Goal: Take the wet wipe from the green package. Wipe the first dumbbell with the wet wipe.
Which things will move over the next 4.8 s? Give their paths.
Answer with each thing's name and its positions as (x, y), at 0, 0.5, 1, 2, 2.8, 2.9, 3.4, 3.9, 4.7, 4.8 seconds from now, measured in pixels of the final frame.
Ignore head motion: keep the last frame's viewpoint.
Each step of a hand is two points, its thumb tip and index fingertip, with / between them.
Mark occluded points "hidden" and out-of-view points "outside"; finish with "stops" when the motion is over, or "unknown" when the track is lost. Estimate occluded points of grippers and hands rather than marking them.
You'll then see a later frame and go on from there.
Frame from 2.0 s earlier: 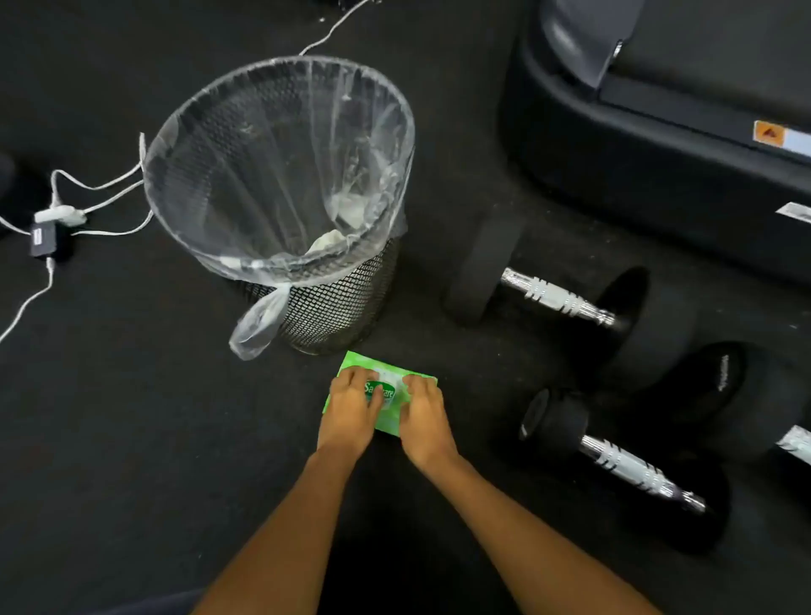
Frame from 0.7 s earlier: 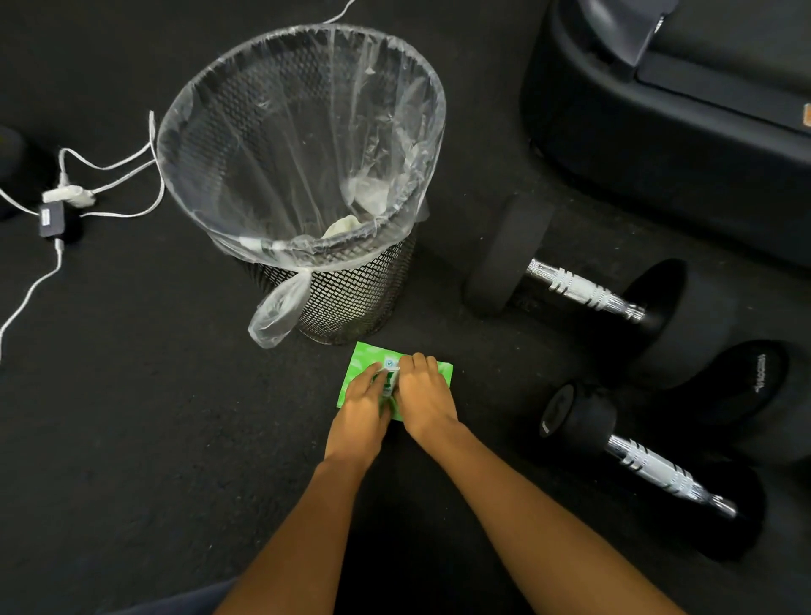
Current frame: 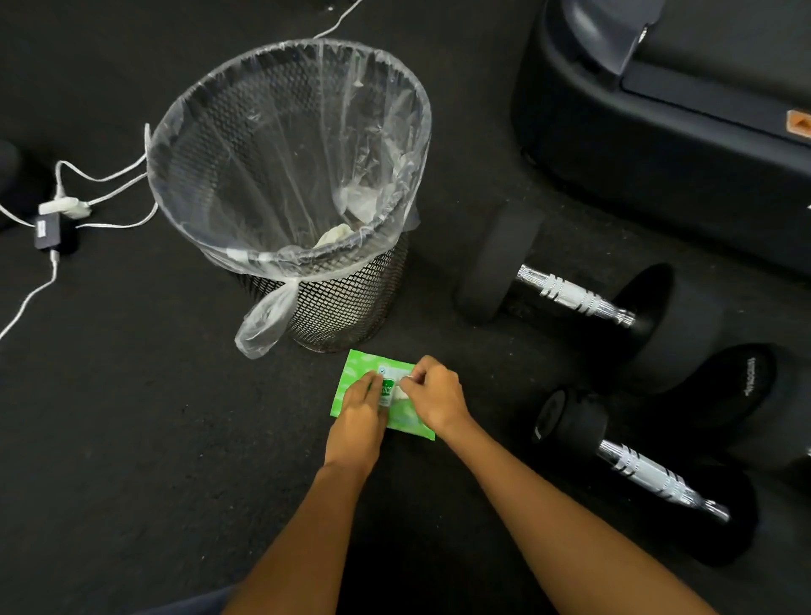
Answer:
white wet wipe: (403, 387) (455, 366) (576, 287) (546, 278) (529, 276) (524, 275) (528, 275) (535, 279) (522, 275) (524, 275)
green wet wipe package: (389, 396) (395, 396) (406, 404) stops
left hand: (381, 399)/(378, 362) (403, 403)/(396, 380) (594, 264)/(578, 253) (542, 216)/(548, 200) (542, 222)/(537, 211) stops
right hand: (403, 379)/(410, 382) (460, 341)/(464, 340) (588, 251)/(586, 242) (562, 277)/(551, 252) (532, 267)/(532, 255) (527, 292)/(529, 269) (535, 284)/(532, 265) (541, 282)/(535, 259) (529, 290)/(529, 254) (530, 283)/(532, 249)

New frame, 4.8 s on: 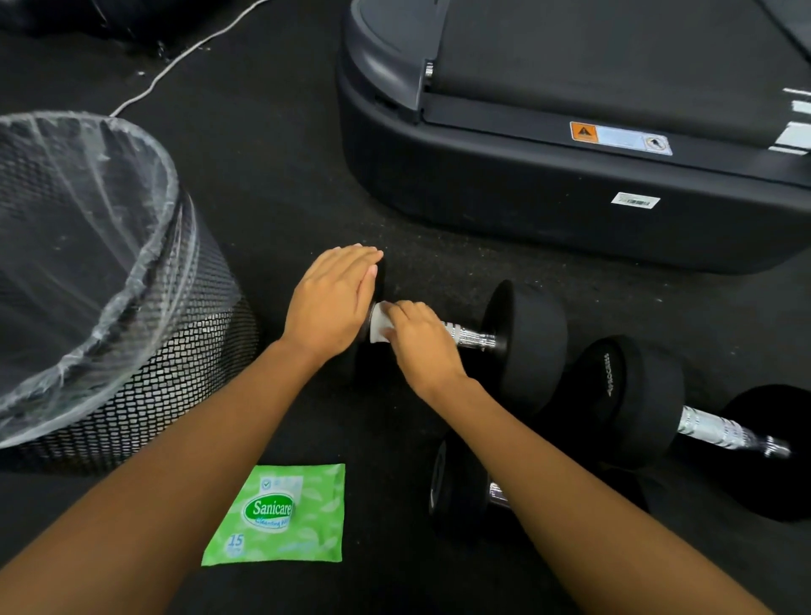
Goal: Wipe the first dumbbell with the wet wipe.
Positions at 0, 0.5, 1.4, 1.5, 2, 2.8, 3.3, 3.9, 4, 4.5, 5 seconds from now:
white wet wipe: (381, 323) (388, 325) (389, 325) (377, 325) (381, 324) (409, 330) (383, 325) (393, 326) (404, 328) (396, 327) (405, 330)
right hand: (389, 330)/(382, 294) (392, 324)/(390, 307) (397, 334)/(388, 304) (386, 335)/(378, 305) (380, 322)/(383, 301) (413, 327)/(408, 304) (391, 325)/(386, 305) (395, 323)/(389, 300) (405, 325)/(400, 301) (409, 352)/(399, 325) (409, 325)/(402, 300)

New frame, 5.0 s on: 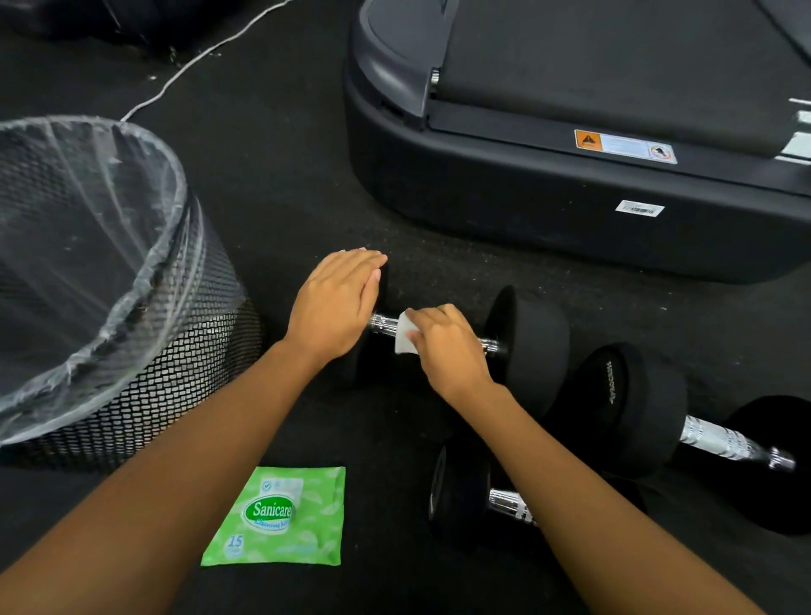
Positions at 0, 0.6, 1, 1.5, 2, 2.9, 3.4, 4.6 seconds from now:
white wet wipe: (407, 334) (409, 332) (383, 325) (382, 327) (408, 328) (383, 323) (384, 322) (391, 328)
right hand: (411, 329)/(405, 303) (415, 336)/(410, 301) (389, 325)/(387, 314) (386, 326)/(386, 306) (411, 327)/(410, 316) (389, 321)/(389, 317) (391, 315)/(395, 321) (395, 336)/(390, 306)

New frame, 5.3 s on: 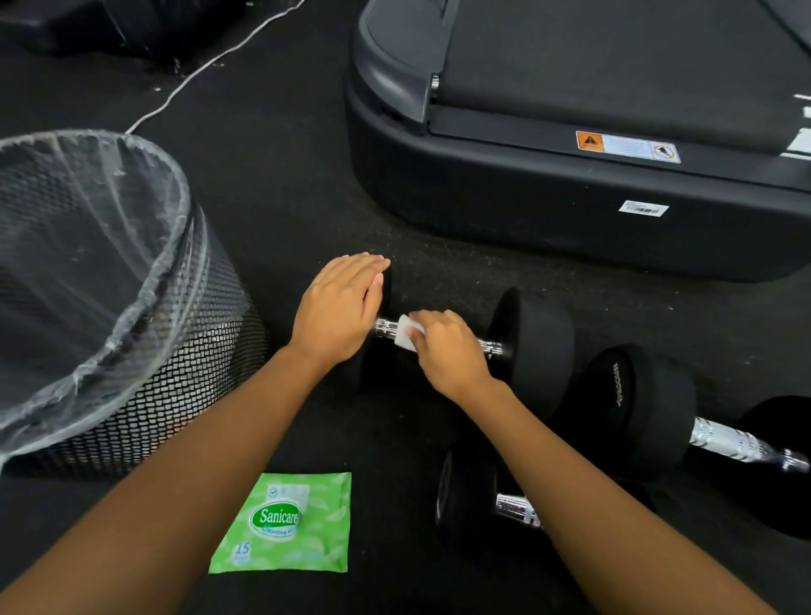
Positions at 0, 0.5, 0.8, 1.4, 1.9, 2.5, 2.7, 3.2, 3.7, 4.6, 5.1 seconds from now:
white wet wipe: (408, 334) (409, 331) (393, 332) (402, 334) (395, 328) (390, 330) (406, 331) (418, 334) (414, 337) (389, 324) (395, 332)
right hand: (411, 325)/(410, 312) (415, 322)/(414, 314) (398, 328)/(392, 309) (417, 353)/(407, 324) (396, 328)/(399, 304) (397, 338)/(388, 308) (404, 332)/(406, 302) (425, 339)/(415, 308) (420, 335)/(412, 306) (388, 313)/(391, 321) (391, 330)/(393, 313)

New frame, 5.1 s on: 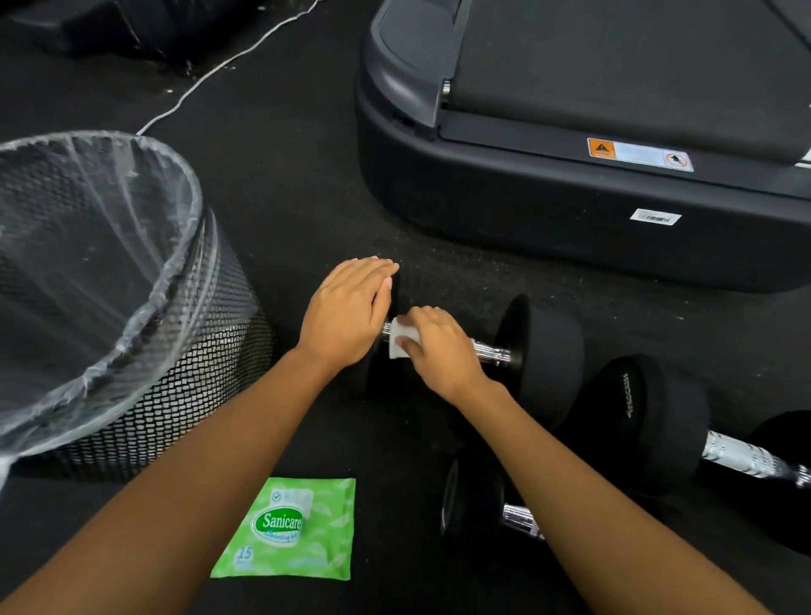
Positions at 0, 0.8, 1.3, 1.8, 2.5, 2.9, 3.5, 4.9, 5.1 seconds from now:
white wet wipe: (403, 337) (438, 345) (459, 354) (473, 356) (489, 352) (490, 354) stops
left hand: (386, 279)/(389, 265) (395, 284)/(397, 266) (443, 348)/(453, 321) (475, 340)/(480, 322) (487, 334)/(475, 343) (494, 337)/(473, 352) (480, 375)/(490, 351) (492, 345)/(494, 345) (495, 334)/(480, 350)
right hand: (398, 336)/(401, 318) (450, 353)/(443, 320) (511, 307)/(504, 279) (542, 308)/(534, 294) stops

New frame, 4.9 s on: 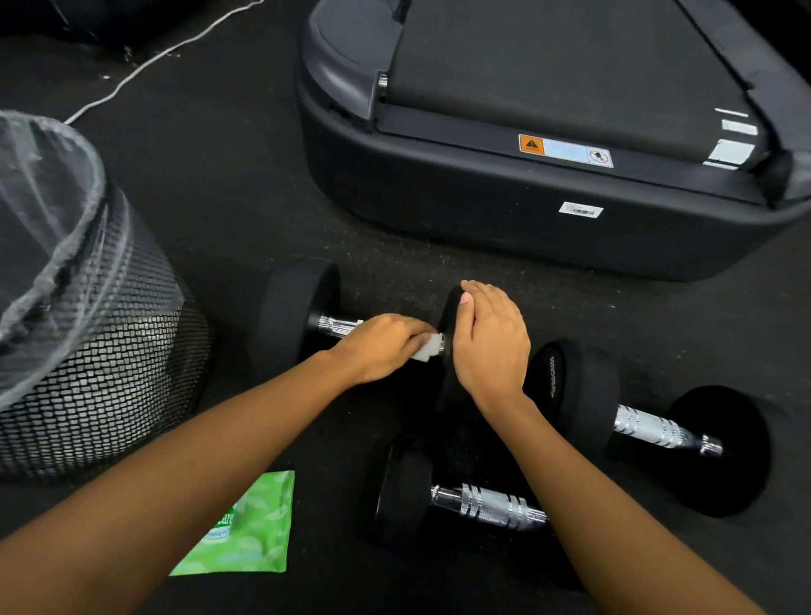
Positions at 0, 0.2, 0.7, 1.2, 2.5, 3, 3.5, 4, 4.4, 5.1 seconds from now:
white wet wipe: (430, 346) (433, 344) (435, 350) (405, 345) (424, 340) (436, 342) (432, 348) (416, 347) (412, 345) (426, 331)
left hand: (427, 333)/(432, 334) (431, 323)/(419, 339) (427, 356)/(431, 332) (403, 352)/(404, 340) (416, 320)/(406, 336) (429, 322)/(418, 335) (426, 359)/(430, 332) (406, 351)/(412, 335) (409, 351)/(418, 320) (428, 320)/(407, 341)

